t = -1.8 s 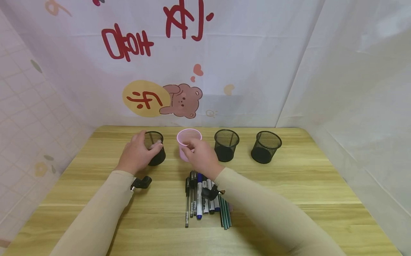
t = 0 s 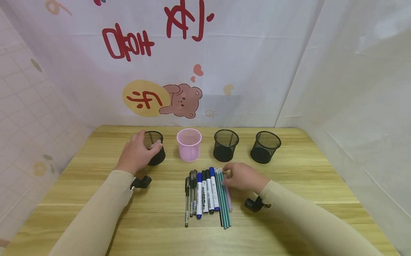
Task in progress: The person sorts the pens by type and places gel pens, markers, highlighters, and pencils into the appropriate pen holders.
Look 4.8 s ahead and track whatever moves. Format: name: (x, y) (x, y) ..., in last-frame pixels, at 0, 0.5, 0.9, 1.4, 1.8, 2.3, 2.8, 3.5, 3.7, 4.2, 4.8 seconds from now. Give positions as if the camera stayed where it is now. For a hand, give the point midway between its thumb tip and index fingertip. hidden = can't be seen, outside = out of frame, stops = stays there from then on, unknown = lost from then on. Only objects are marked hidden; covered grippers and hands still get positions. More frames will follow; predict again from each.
light purple highlighter pen: (229, 195) (228, 194) (230, 193) (232, 193) (232, 193) (234, 188) (229, 174) (217, 147) (211, 144) (205, 136) (195, 132)
right hand: (224, 179) (224, 182) (225, 182) (227, 181) (228, 180) (228, 177) (225, 160) (220, 135) (218, 130) (214, 124) (205, 122)

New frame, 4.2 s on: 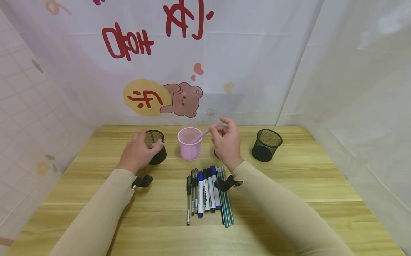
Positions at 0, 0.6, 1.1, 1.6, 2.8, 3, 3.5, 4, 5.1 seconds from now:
light purple highlighter pen: (204, 134) (195, 130) (188, 130) (181, 130) (169, 134) (168, 135) (165, 137) (161, 139) (157, 142)
right hand: (215, 122) (206, 121) (199, 122) (192, 123) (181, 126) (180, 128) (174, 131) (169, 134) (168, 137)

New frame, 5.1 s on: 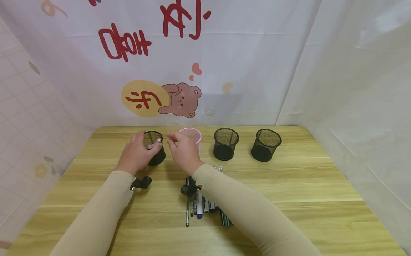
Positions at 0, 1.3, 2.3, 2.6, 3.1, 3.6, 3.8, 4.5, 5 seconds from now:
left hand: (152, 137) (153, 138) (190, 131) (194, 134) stops
right hand: (166, 138) (217, 152) (223, 164) (222, 166) (221, 169) (221, 170) (221, 171) (225, 175) (226, 175)

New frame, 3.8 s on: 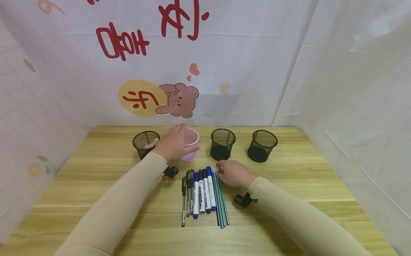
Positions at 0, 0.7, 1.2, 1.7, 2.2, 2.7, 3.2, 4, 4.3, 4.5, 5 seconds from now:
green pencil with white eraser: (224, 196) (225, 197) (227, 198) (233, 198) (236, 194) (231, 183) (226, 161) (224, 130) (220, 128) (217, 129) (208, 133)
right hand: (217, 171) (221, 175) (222, 175) (224, 177) (222, 172) (223, 158) (232, 140) (247, 119) (242, 118) (238, 120) (229, 124)

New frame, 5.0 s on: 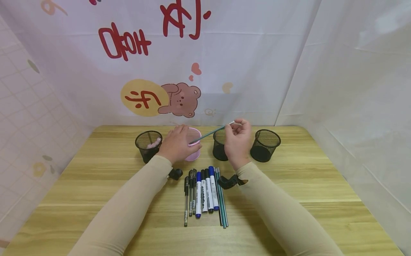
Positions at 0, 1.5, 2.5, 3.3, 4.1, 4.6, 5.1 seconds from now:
green pencil with white eraser: (211, 133) (196, 140) stops
green pencil with white eraser: (223, 198) (223, 198) (223, 198) (225, 197) (231, 194) (232, 187) (228, 180)
right hand: (231, 123) (217, 132) (218, 172) (220, 179) (223, 177) (222, 166) (220, 158)

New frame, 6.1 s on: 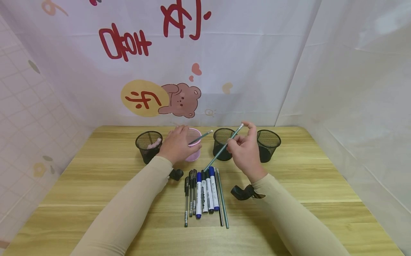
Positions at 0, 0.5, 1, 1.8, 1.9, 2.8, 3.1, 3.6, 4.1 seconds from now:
green pencil with white eraser: (223, 148) (225, 140) (228, 131) (219, 130) (217, 130) (208, 133) (205, 134) (203, 136) (201, 138)
right hand: (236, 131) (242, 126) (247, 121) (237, 119) (235, 120) (224, 122) (220, 123) (217, 124) (215, 126)

